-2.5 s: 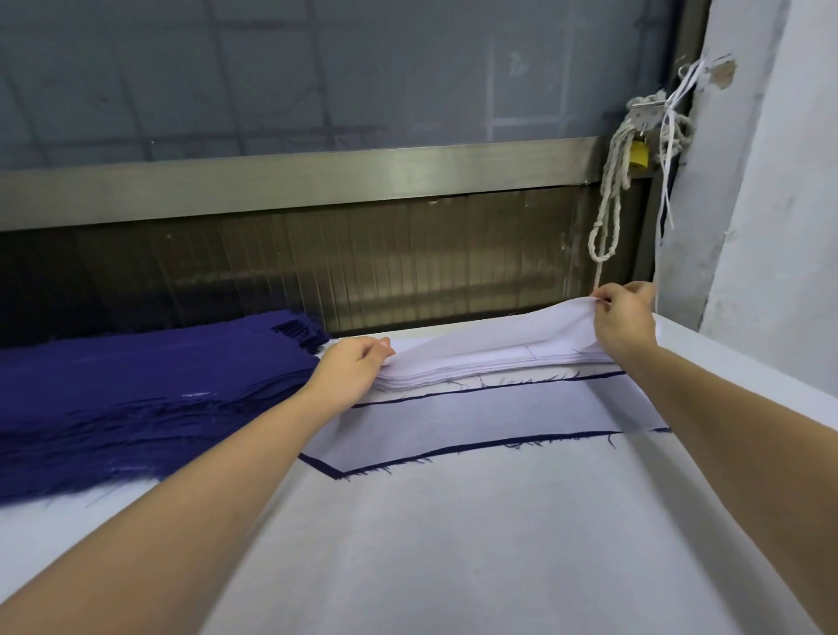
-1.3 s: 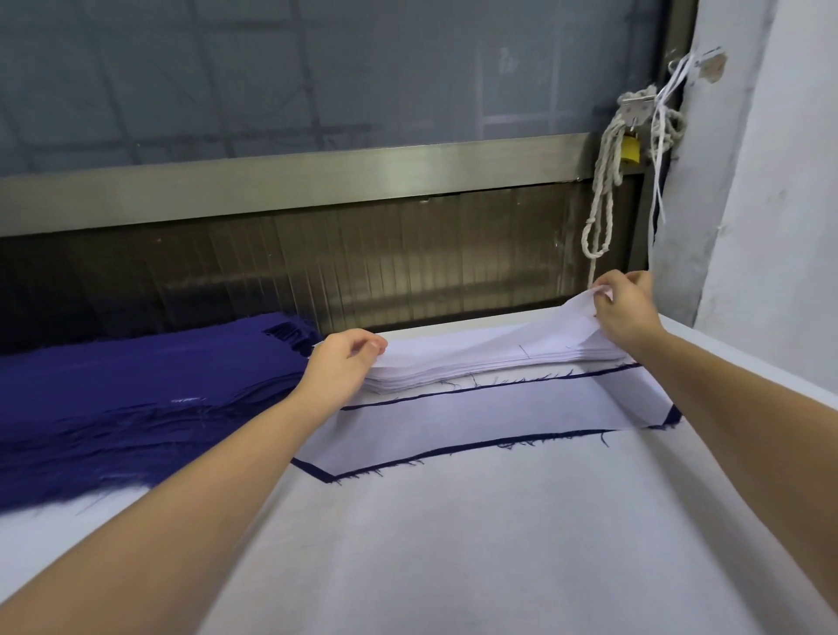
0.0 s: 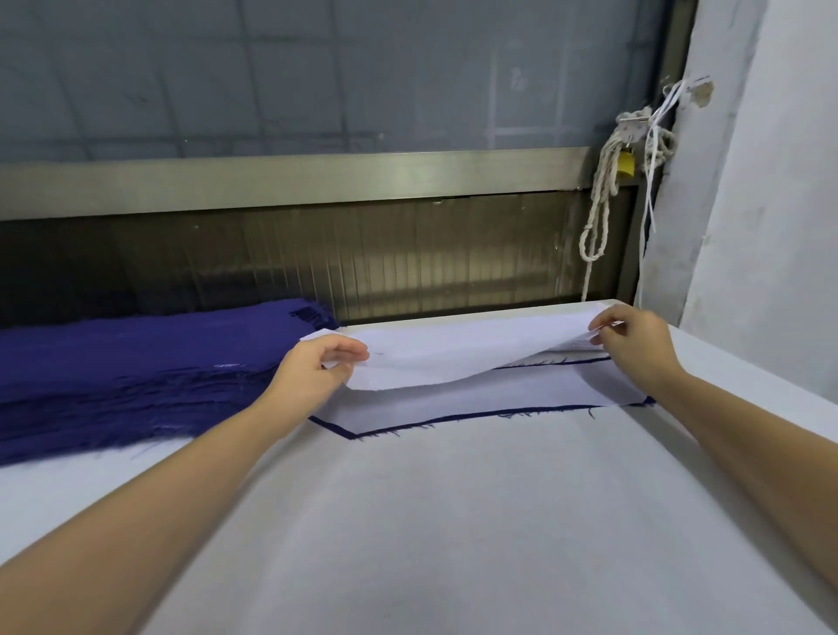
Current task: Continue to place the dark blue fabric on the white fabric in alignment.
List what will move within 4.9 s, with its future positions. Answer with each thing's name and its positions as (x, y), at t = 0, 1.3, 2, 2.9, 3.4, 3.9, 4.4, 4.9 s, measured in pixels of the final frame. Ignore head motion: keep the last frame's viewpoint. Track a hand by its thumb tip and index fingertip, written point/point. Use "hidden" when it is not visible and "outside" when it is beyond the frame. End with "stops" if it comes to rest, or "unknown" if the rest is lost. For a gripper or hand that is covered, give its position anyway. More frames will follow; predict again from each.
white fabric strip: (465, 351) (461, 396) (463, 397) (465, 397) (465, 398) (465, 397) (465, 396) (452, 378)
left hand: (341, 364)/(366, 351) (334, 395)/(347, 379) (329, 401)/(347, 383) (324, 405)/(350, 399) (325, 403)/(354, 404) (324, 400)/(343, 402) (345, 406)/(343, 404) (331, 396)/(340, 391)
right hand: (609, 325)/(592, 329) (621, 359)/(598, 366) (614, 365)/(597, 371) (627, 365)/(599, 370) (620, 366)/(598, 374) (622, 361)/(612, 369) (614, 363)/(609, 370) (608, 355)/(598, 361)

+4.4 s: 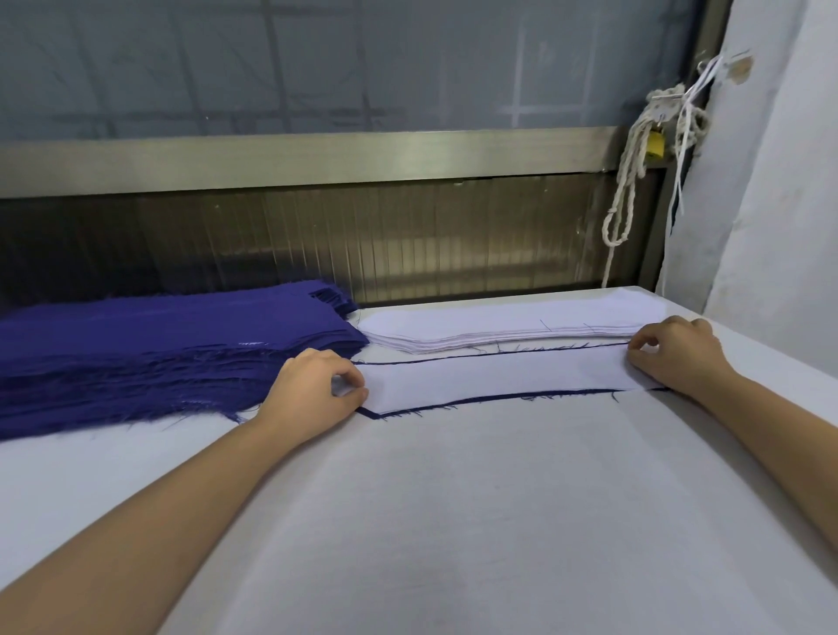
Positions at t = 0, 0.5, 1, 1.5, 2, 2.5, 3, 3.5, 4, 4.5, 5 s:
dark blue fabric piece: (164, 321) (164, 321) (164, 321) (164, 321) (141, 314) (136, 308) (140, 305) (123, 310) (92, 283) (258, 251) (397, 282)
left hand: (367, 385)/(364, 384) (352, 375)/(362, 371) (319, 310)/(328, 303) (263, 290)/(270, 281) (263, 292)/(271, 284) (276, 290)/(285, 288) (272, 292)/(264, 292) (270, 289)/(264, 285) (203, 263)/(168, 242) (189, 248)/(194, 244) (290, 288)/(285, 276)
right hand: (637, 349)/(631, 356) (631, 341)/(621, 346) (416, 294)/(398, 292) (319, 290)/(307, 288) (310, 283)/(305, 283) (287, 247)/(287, 250) (289, 236)/(286, 239) (259, 255)/(253, 222) (253, 221)/(236, 212) (388, 237)/(368, 228) (547, 277)/(541, 279)

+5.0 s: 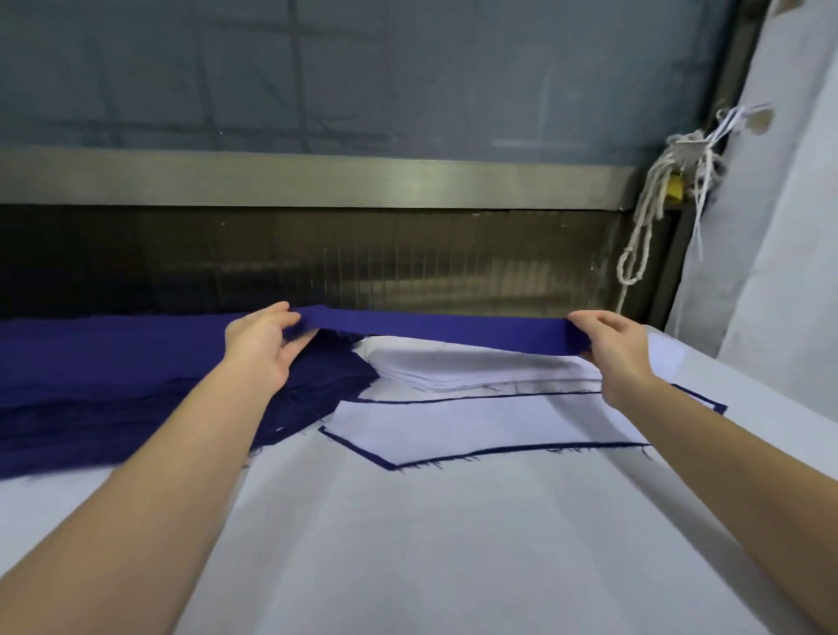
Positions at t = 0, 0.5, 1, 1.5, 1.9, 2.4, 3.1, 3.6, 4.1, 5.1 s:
dark blue fabric piece: (432, 329) (529, 411) (535, 433) (547, 435) (550, 436) (546, 432) (545, 435) (473, 375) (242, 342) (154, 350)
left hand: (300, 318)/(295, 304) (361, 403)/(364, 364) (356, 410)/(355, 386) (362, 412)/(363, 384) (364, 417)/(369, 392) (360, 426)/(366, 392) (341, 422)/(383, 415) (256, 356)/(291, 343) (59, 332)/(64, 327) outside
right hand: (571, 318)/(566, 320) (670, 365)/(660, 356) (681, 386)/(667, 378) (706, 388)/(682, 371) (706, 393)/(683, 375) (692, 405)/(681, 392) (691, 406)/(664, 372) (627, 356)/(629, 322) (427, 327)/(419, 298) (326, 343)/(317, 323)

